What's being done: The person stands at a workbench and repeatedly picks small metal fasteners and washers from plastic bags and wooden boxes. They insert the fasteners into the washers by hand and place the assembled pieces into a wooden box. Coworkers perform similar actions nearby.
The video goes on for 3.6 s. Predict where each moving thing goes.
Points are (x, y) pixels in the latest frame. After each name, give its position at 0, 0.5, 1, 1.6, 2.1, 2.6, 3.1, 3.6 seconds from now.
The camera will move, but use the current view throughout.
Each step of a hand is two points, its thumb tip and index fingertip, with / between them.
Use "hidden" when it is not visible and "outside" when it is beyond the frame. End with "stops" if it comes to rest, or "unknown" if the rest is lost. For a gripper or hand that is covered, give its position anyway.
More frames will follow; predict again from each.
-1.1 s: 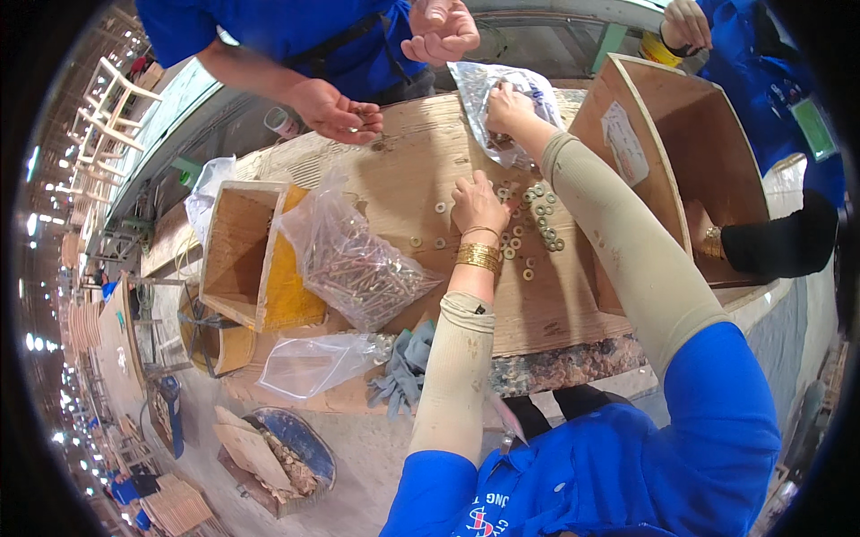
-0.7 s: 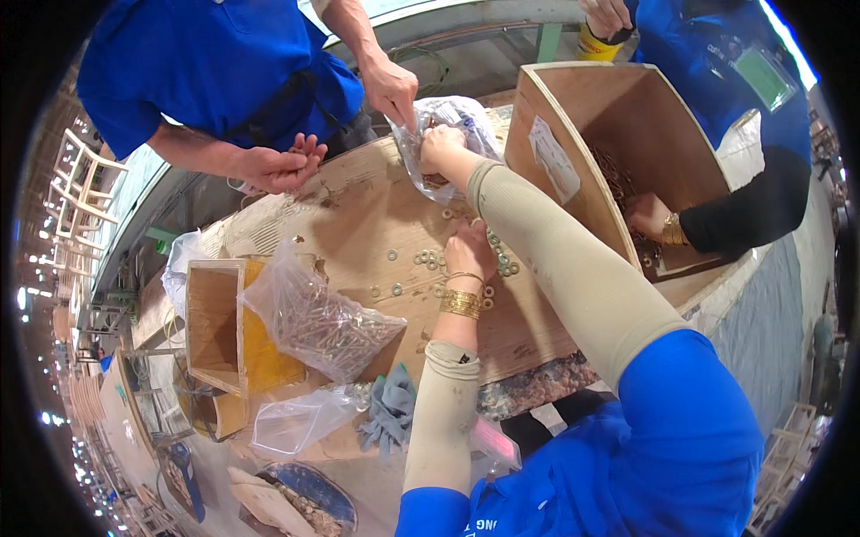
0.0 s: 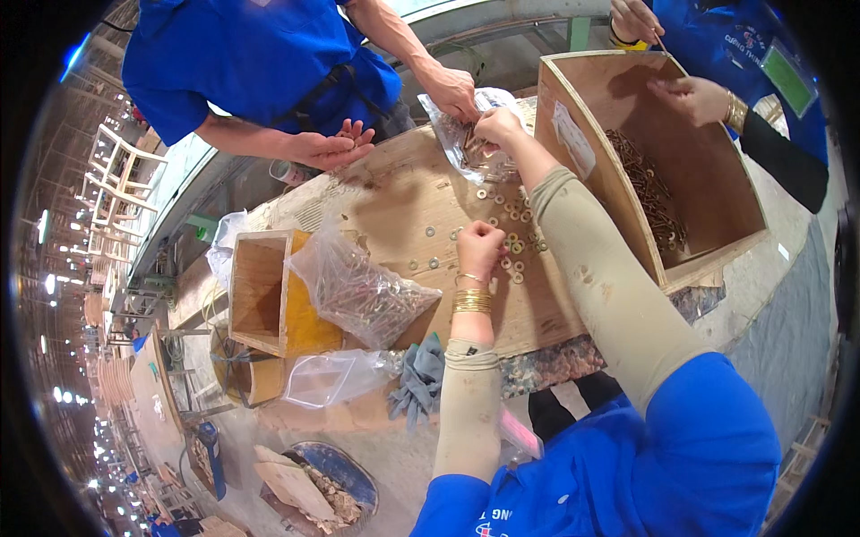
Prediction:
handful of brass bolts: (474, 142) (502, 230) (521, 289) (550, 322) (631, 360) (682, 335) hidden hidden
handful of small metal washers: hidden (477, 254) (486, 309) (493, 319) (517, 320) (574, 285) (668, 212) (684, 209)
single brass bolt: hidden hidden (501, 283) (521, 305) (592, 345) (650, 296) (716, 195) hidden
left hand: (499, 233)/(498, 232) (466, 232)/(481, 236) (492, 284)/(491, 287) (493, 302)/(497, 298) (517, 298)/(532, 298) (577, 267)/(591, 253) (682, 188)/(686, 186) (695, 186)/(699, 187)
right hand: (481, 130)/(476, 128) (494, 214)/(492, 212) (516, 258)/(517, 272) (532, 291)/(529, 293) (612, 327)/(602, 326) (673, 290)/(662, 283) (733, 195)/(725, 188) (717, 193)/(716, 189)

